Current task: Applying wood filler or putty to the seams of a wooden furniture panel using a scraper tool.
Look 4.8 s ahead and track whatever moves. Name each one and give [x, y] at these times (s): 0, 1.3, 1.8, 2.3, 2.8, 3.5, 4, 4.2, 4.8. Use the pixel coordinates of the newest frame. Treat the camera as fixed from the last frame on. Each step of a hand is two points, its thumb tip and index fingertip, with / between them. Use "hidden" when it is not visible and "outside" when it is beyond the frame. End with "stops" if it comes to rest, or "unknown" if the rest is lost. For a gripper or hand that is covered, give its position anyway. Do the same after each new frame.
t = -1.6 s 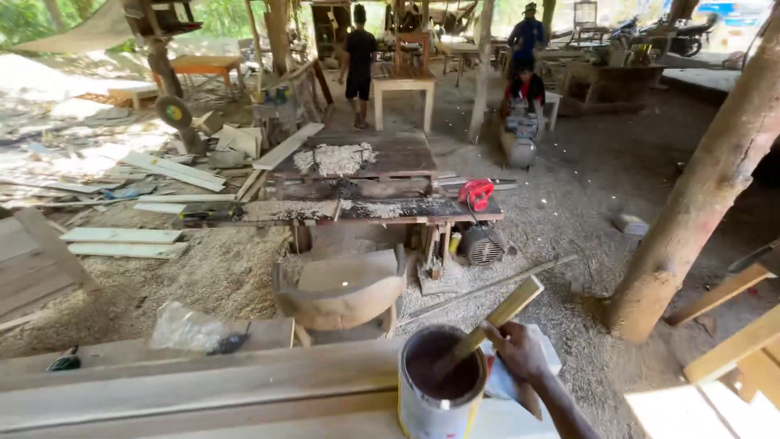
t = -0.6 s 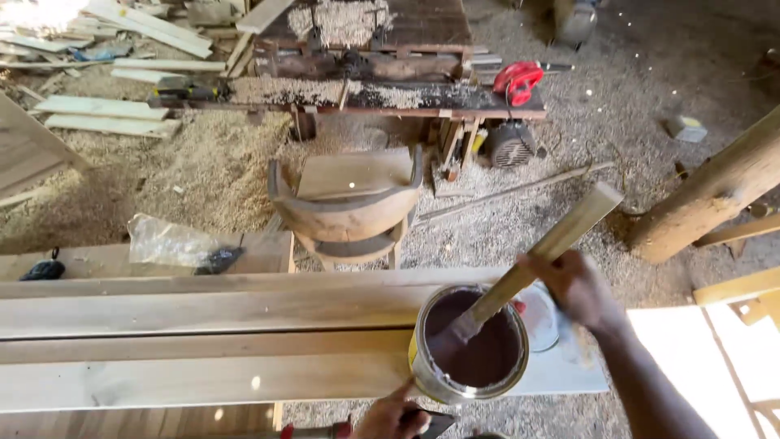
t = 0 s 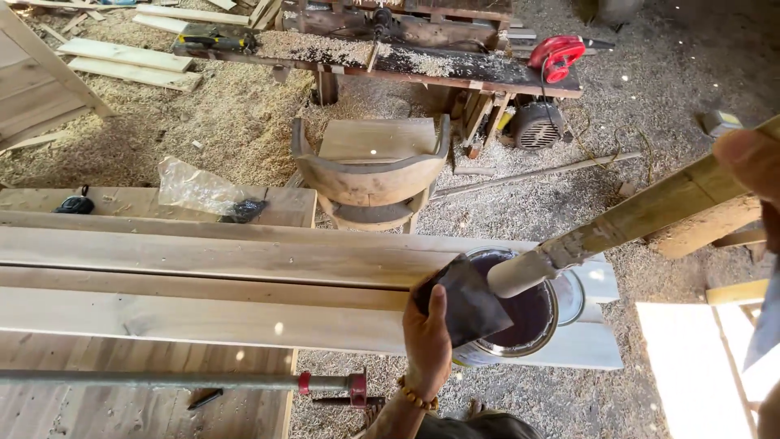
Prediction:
wooden stirring stick: [646, 210] [612, 273] stops
dark square metal scraper: [466, 302] [496, 308] outside outside outside [672, 361] [640, 368] [620, 353] [653, 335]
blue-gray metal scraper: hidden outside hidden hidden hidden [754, 372] [712, 332] [712, 373] [762, 358]
left hand: [436, 290]/[440, 276] [564, 360]/[521, 319] outside unknown
right hand: [661, 174]/[653, 187] [662, 397]/[665, 379] [576, 327]/[559, 310] [566, 309]/[553, 293] [569, 314]/[557, 304] [750, 393]/[747, 374] [724, 369]/[725, 331] [703, 383]/[696, 349] [754, 391]/outside

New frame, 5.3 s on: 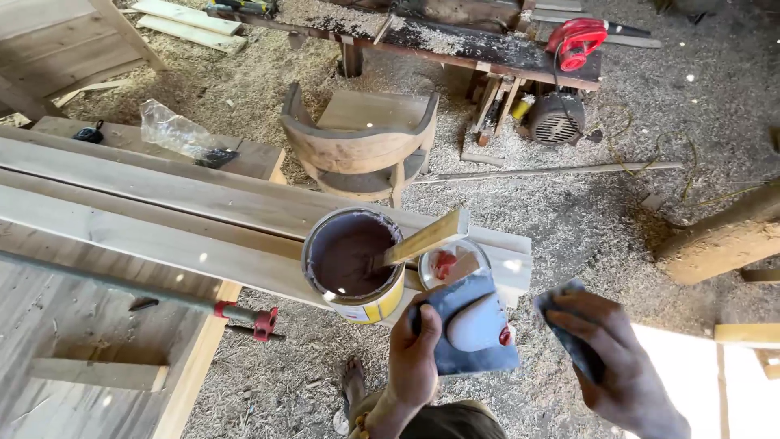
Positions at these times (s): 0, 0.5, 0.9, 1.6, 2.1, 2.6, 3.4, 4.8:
dark square metal scraper: [469, 324] [462, 317] [467, 342] [458, 365] outside outside outside outside
blue-gray metal scraper: [570, 329] [497, 348] [519, 369] [516, 411] outside outside outside outside
left hand: [424, 307]/[446, 288] [447, 319]/[456, 289] [424, 317]/[446, 300] [416, 339]/[439, 321] outside outside outside outside
right hand: [556, 346]/[542, 320] [508, 391]/[462, 357] [514, 385]/[512, 363] [505, 427]/[498, 396] outside outside outside outside

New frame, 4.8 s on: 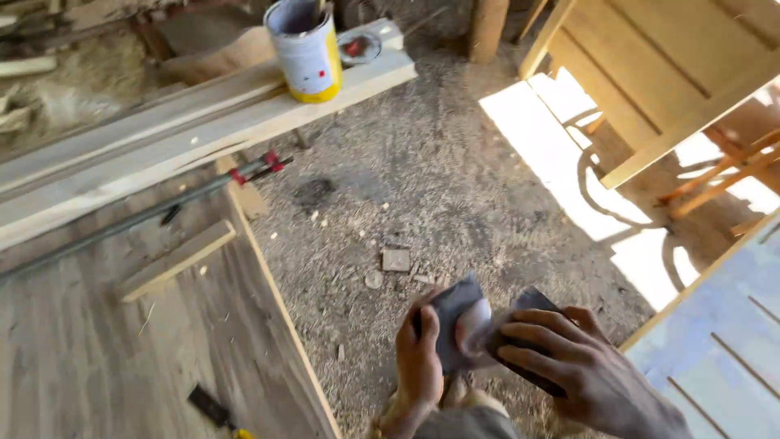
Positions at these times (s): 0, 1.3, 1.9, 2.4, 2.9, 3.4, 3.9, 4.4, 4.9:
dark square metal scraper: [461, 324] [411, 333] [403, 327] [420, 316] [388, 324] [415, 336] [428, 350] [420, 329] [419, 350]
blue-gray metal scraper: [530, 339] [456, 347] [437, 347] [451, 332] [445, 359] [465, 345] [499, 342] [450, 369] [497, 339]
left hand: [429, 312]/[447, 297] [357, 306]/[390, 294] [367, 307]/[391, 288] [400, 327]/[418, 301] [339, 308]/[369, 286] [386, 321]/[402, 300] [378, 322]/[408, 302] [392, 331]/[408, 303] [368, 319]/[404, 307]
right hand: [542, 383]/[497, 344] [449, 359]/[444, 335] [459, 364]/[443, 343] [425, 377]/[421, 351] [433, 395]/[435, 366] [449, 387]/[439, 356] [487, 352]/[479, 332] [437, 401]/[416, 378] [483, 371]/[472, 352]

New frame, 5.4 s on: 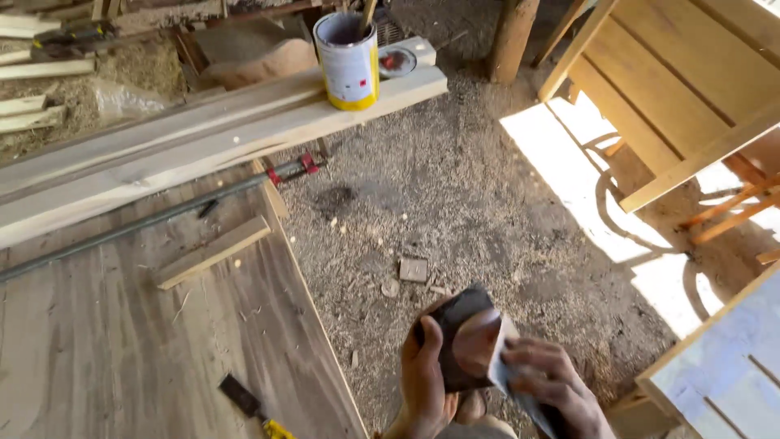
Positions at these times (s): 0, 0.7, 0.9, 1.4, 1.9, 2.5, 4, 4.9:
dark square metal scraper: [466, 339] [458, 332] [451, 325] [473, 306] [448, 307] [477, 338] [468, 342] [476, 322]
blue-gray metal scraper: [518, 378] [496, 337] [517, 347] [505, 341] [534, 367] [526, 354] [554, 337] [517, 334]
left hand: [425, 314]/[446, 296] [450, 331]/[467, 333] [424, 301]/[463, 306] [452, 313]/[466, 288] [404, 290]/[429, 280] [447, 318]/[460, 301] [423, 312]/[451, 301] [456, 329]/[470, 304]
right hand: [503, 392]/[499, 370] [493, 350]/[483, 329] [514, 375]/[503, 357] [496, 381]/[467, 350] [511, 389]/[508, 371] [533, 396]/[498, 360] [540, 366]/[531, 339] [507, 367]/[494, 342]

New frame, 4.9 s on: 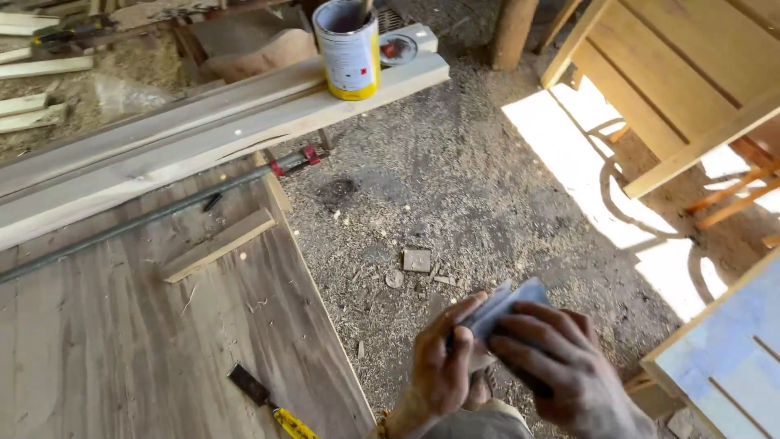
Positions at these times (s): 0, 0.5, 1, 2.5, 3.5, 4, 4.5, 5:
dark square metal scraper: [483, 315] [443, 314] [471, 335] outside outside outside hidden hidden
blue-gray metal scraper: [524, 327] [533, 365] [542, 353] outside outside hidden hidden hidden
left hand: [463, 322]/[476, 296] [402, 300]/[421, 279] [441, 318]/[457, 299] outside outside outside unknown
right hand: [514, 359]/[500, 334] [515, 392]/[507, 370] [551, 390]/[514, 355] outside outside unknown

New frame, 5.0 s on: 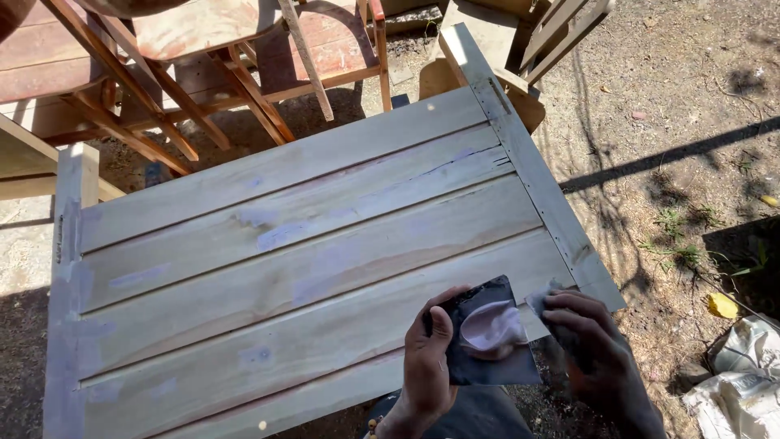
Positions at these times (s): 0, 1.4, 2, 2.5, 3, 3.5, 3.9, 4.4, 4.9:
dark square metal scraper: [485, 333] [403, 283] [419, 275] [372, 273] [417, 306] [451, 296] [476, 254] [336, 251] [322, 255]
blue-gray metal scraper: [558, 320] [445, 299] [456, 286] [448, 308] [467, 312] [504, 315] [524, 256] [424, 209] [396, 209]
left hand: [431, 306]/[462, 290] [372, 279]/[399, 257] [397, 287]/[420, 262] [327, 268]/[353, 244] [381, 277]/[412, 270] [402, 265]/[438, 258] [450, 215]/[478, 226] [294, 245]/[316, 237] [285, 249]/[307, 245]
right hand: [550, 342]/[541, 319] [440, 351]/[424, 326] [456, 328]/[438, 298] [447, 365]/[432, 335] [481, 365]/[451, 328] [499, 345]/[495, 313] [557, 306]/[513, 265] [435, 227]/[412, 208] [400, 234]/[380, 208]

